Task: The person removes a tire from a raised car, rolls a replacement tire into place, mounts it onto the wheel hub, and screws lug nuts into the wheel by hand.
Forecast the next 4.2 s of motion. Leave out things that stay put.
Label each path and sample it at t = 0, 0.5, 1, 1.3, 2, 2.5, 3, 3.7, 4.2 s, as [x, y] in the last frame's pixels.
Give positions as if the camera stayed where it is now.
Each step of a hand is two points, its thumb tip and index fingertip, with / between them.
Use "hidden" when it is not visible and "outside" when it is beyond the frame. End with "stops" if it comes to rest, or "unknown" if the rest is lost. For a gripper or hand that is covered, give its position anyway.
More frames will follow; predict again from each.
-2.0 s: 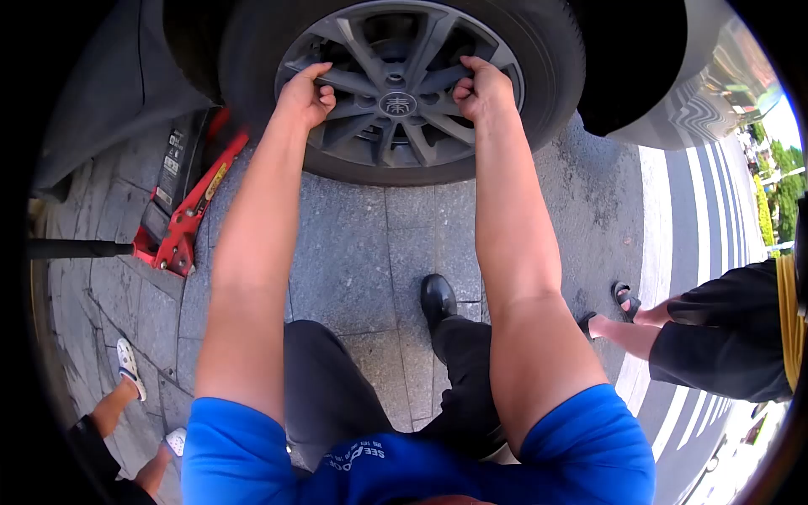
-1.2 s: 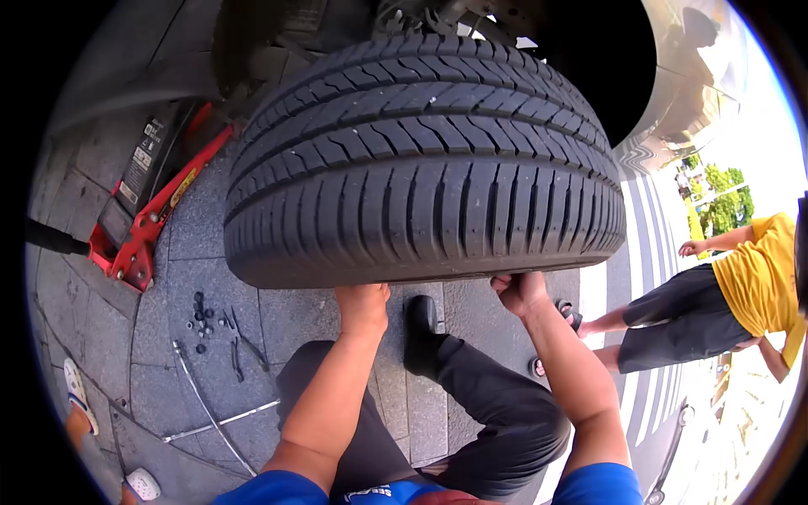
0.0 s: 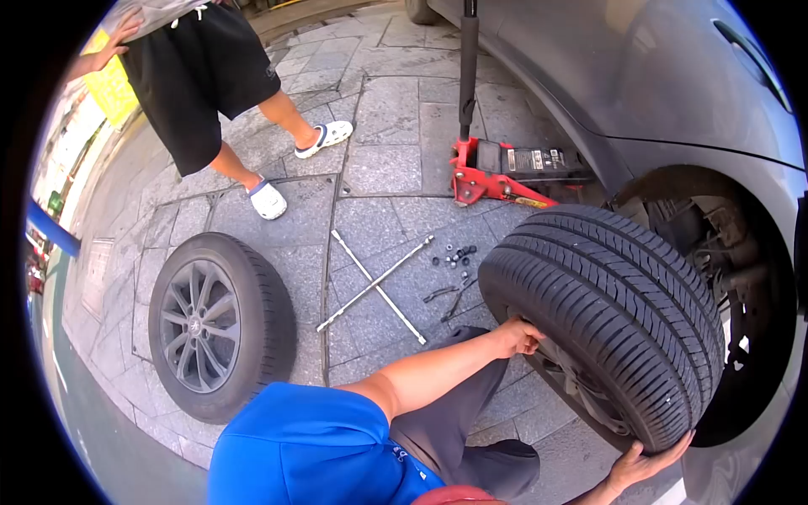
car wheel with deep-tread black tire: [601, 328] [603, 320] [588, 331] [598, 340] [619, 372] [618, 419] [636, 427] [635, 472] [635, 476]
left hand: [542, 332]/[544, 324] [532, 315]/[535, 315] [542, 320]/[546, 317] [556, 331]/[556, 328] [599, 393]/[608, 377] [609, 449]/[621, 432] [563, 367]/[570, 344] [640, 463]/[677, 435] outside/[677, 491]
right hand: [639, 440]/[692, 432] [619, 425]/[682, 423] [615, 443]/[669, 449] [613, 462]/[661, 473] [646, 457]/[686, 465] [680, 469]/[692, 473] [674, 501]/[685, 501] outside unknown

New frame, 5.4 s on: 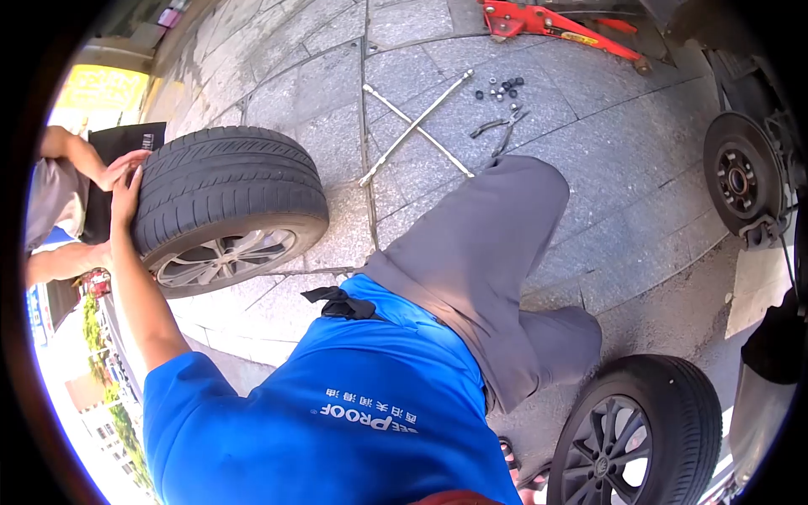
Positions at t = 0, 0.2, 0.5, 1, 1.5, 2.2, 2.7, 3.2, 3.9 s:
car wheel with deep-tread black tire: [635, 436] [627, 437] [615, 429] [618, 433] outside stops
car wheel with worn RADIAL-lettered tire: [227, 208] [230, 209] [233, 209] [238, 201] [243, 209] [250, 183] [232, 189] [259, 190] [274, 175]
left hand: [138, 170]/[135, 167] [142, 166]/[139, 160] [147, 166]/[144, 162] [179, 142]/[166, 140] [126, 200]/[126, 185] [131, 142]/[135, 136] [152, 117]/[152, 120] [170, 297]/[173, 287] [142, 291]/[145, 258]
right hand: [667, 491]/[674, 498] [671, 483]/[680, 491] [677, 471]/[686, 481] [670, 478]/[676, 491] [648, 290]/[686, 287] [416, 113]/[436, 100] [215, 198]/[211, 127] [250, 241]/[250, 149] [443, 181]/[453, 116]

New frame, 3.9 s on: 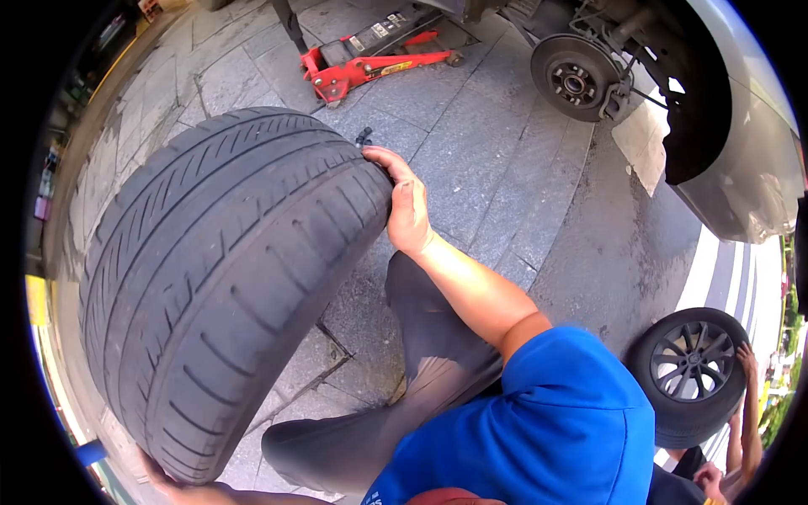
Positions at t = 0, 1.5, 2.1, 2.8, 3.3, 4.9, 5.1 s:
car wheel with worn RADIAL-lettered tire: [234, 284] [525, 137] [583, 112] [615, 139] [600, 117] hidden [598, 121]
left hand: [150, 478]/[133, 441] [330, 276]/[281, 234] [547, 108]/[509, 68] [554, 20]/[554, 17] [473, 6]/[479, 10] unknown
right hand: [404, 183]/[373, 152] [678, 182]/[664, 159] [676, 218]/[667, 207] [638, 290]/[638, 286] [628, 266]/[646, 253] unknown

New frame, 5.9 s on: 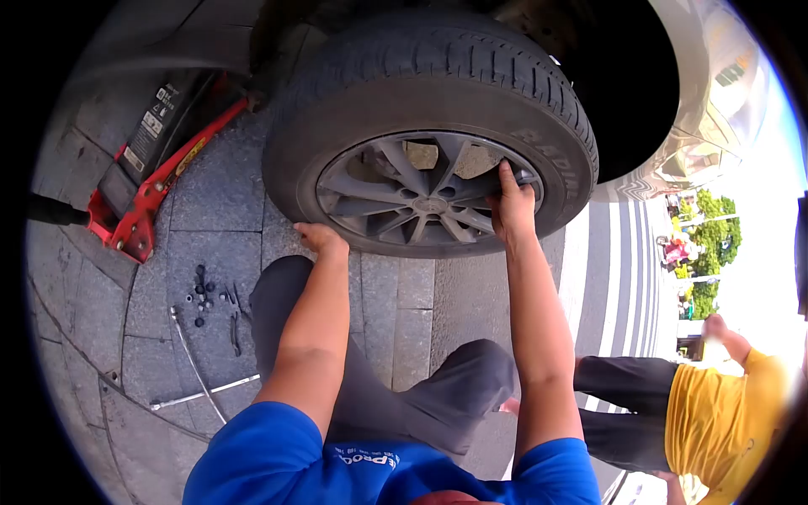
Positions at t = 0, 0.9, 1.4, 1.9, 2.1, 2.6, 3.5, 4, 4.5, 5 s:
car wheel with worn RADIAL-lettered tire: [429, 145] [438, 169] [444, 166] [438, 167] [439, 173] [439, 161] [436, 109] [432, 120] [447, 105] [447, 112]
left hand: [295, 228]/[308, 232] [305, 215]/[317, 203] [319, 205]/[334, 193] [322, 192]/[334, 190] [326, 189]/[339, 185] [314, 173]/[326, 162] [319, 150]/[329, 155] [308, 152]/[328, 153] [306, 138]/[329, 152] [309, 144]/[332, 157]
right hand: [505, 162]/[501, 166] [502, 166]/[505, 159] [512, 128]/[508, 131] [495, 94]/[491, 98] [491, 92]/[490, 92] [501, 87]/[494, 82] [488, 94]/[495, 85] [488, 99]/[486, 95] [597, 140]/[608, 131] [598, 139]/[596, 127]

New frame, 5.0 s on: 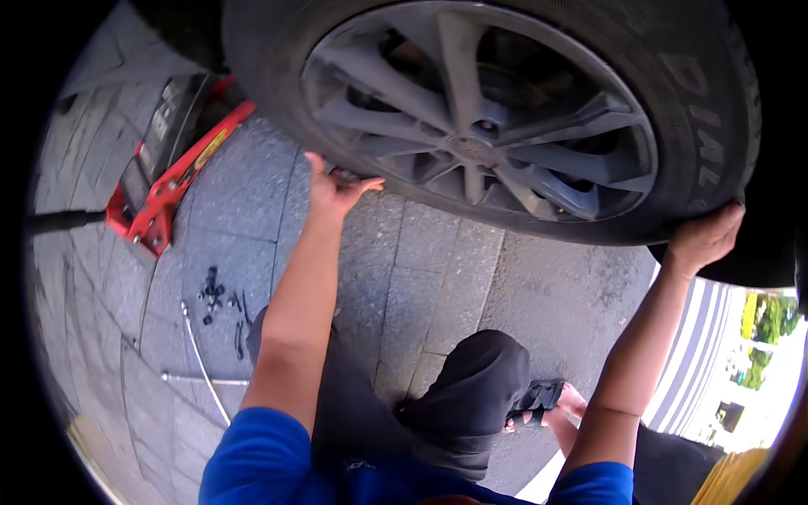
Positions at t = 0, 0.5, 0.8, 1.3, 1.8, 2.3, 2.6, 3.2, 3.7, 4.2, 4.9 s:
car wheel with worn RADIAL-lettered tire: [486, 114] [461, 132] [458, 129] [460, 128] [479, 140] [471, 142] [456, 151] [435, 184] [446, 157] [475, 127] [477, 114]
silver lug nut: hidden hidden hidden hidden [311, 270] hidden hidden hidden hidden [603, 236] [489, 173]
left hand: [307, 151]/[352, 163] [300, 154]/[339, 160] [310, 153]/[340, 164] [307, 143]/[339, 156] [299, 139]/[341, 145] [327, 139]/[360, 141] [334, 144]/[364, 143] [336, 150]/[362, 147] [353, 171]/[390, 166] [351, 172]/[387, 171] [353, 178]/[389, 174]
right hand: [740, 207]/[734, 177] [724, 214]/[723, 195] [449, 246]/[472, 246] [228, 308]/[224, 299] [306, 279]/[314, 264] [679, 245]/[687, 244] [698, 232]/[699, 233] [700, 242]/[702, 235] [699, 249]/[701, 229] [589, 231]/[604, 227] [484, 168]/[489, 178]

